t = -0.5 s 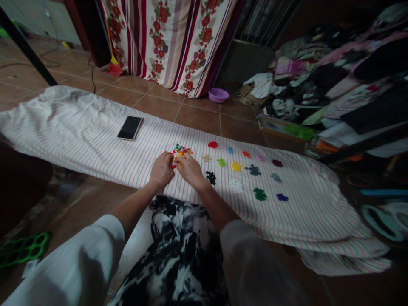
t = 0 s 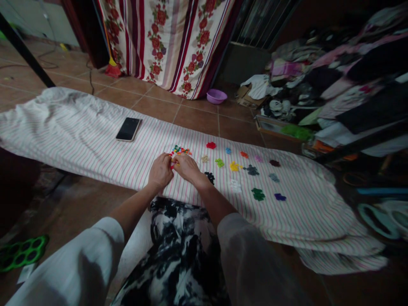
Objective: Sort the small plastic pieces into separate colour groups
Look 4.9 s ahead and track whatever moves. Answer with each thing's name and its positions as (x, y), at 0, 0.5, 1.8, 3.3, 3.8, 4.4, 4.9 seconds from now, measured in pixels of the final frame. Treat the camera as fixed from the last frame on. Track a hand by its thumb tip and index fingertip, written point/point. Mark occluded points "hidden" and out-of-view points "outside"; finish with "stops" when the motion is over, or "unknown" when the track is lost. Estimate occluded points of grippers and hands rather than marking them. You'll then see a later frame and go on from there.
small pink plastic piece: hidden (179, 156) (261, 154) (262, 158) hidden hidden hidden
right hand: (177, 164)/(173, 164) (181, 160)/(179, 158) (258, 156)/(257, 154) (264, 157)/(263, 152) (201, 150)/(195, 150) (183, 150)/(180, 152) (180, 150)/(179, 152)

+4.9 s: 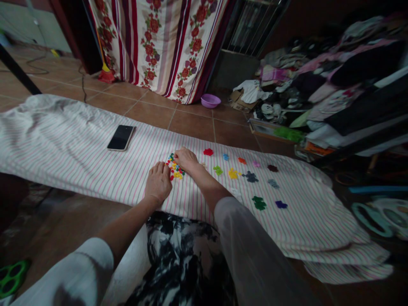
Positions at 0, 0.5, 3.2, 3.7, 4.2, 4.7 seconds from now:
left hand: (168, 174)/(170, 170) (169, 174)/(170, 171) (169, 174)/(169, 171) (167, 173)/(169, 169) (167, 173)/(170, 167) (166, 174)/(166, 161)
right hand: (176, 158)/(175, 160) (179, 157)/(177, 157) (258, 160)/(256, 153) (191, 161)/(185, 160) (181, 160)/(176, 162) (187, 159)/(181, 158)

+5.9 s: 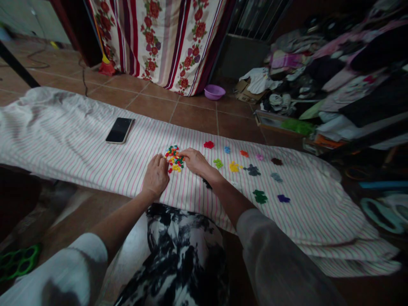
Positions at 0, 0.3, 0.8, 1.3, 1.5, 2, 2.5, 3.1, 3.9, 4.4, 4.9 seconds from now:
small light blue plastic piece: hidden hidden hidden hidden hidden hidden hidden (169, 158) (206, 146) (225, 148) hidden
right hand: (186, 157)/(177, 156) (186, 159)/(175, 158) (187, 158)/(175, 157) (180, 159)/(174, 159) (179, 159)/(175, 159) (177, 158)/(176, 160) (176, 157)/(176, 159) (172, 157)/(172, 156) (206, 149)/(205, 146) (222, 147)/(223, 146) unknown

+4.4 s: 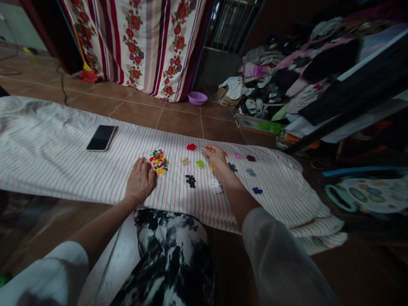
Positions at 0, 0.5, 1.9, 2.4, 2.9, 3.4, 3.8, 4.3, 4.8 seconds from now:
small light blue plastic piece: hidden hidden hidden hidden hidden (159, 151) (165, 146) (192, 147) (212, 149)

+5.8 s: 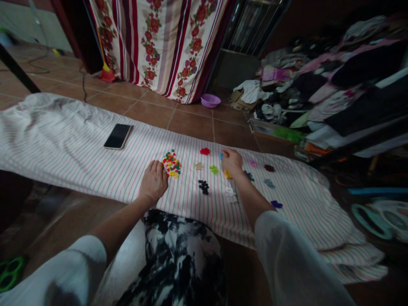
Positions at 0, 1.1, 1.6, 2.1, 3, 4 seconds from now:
small light blue plastic piece: hidden hidden (163, 153) (180, 152) (226, 155) (224, 155)
left hand: (166, 174)/(167, 173) (166, 171)/(165, 164) stops
right hand: (226, 155)/(219, 151) (167, 156)/(165, 155) (166, 153)/(163, 153) (183, 156)/(179, 153) (228, 157)/(224, 153) (228, 156)/(223, 151)

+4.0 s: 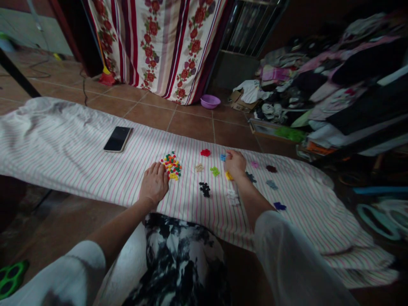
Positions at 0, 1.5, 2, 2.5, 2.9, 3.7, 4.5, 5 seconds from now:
small white plastic piece: hidden (179, 155) (183, 157) (223, 175) (232, 192) (226, 194) hidden hidden
left hand: (167, 174)/(166, 167) (164, 174)/(167, 172) (166, 176)/(168, 173) (166, 175)/(167, 175) (166, 175)/(167, 175) (166, 175)/(167, 175) (163, 171)/(166, 169) (152, 173)/(152, 170)
right hand: (229, 157)/(223, 152) (182, 156)/(177, 155) (186, 160)/(181, 157) (227, 178)/(221, 175) (237, 195)/(230, 191) (229, 197)/(223, 194) (234, 195)/(227, 187) (235, 194)/(228, 186)

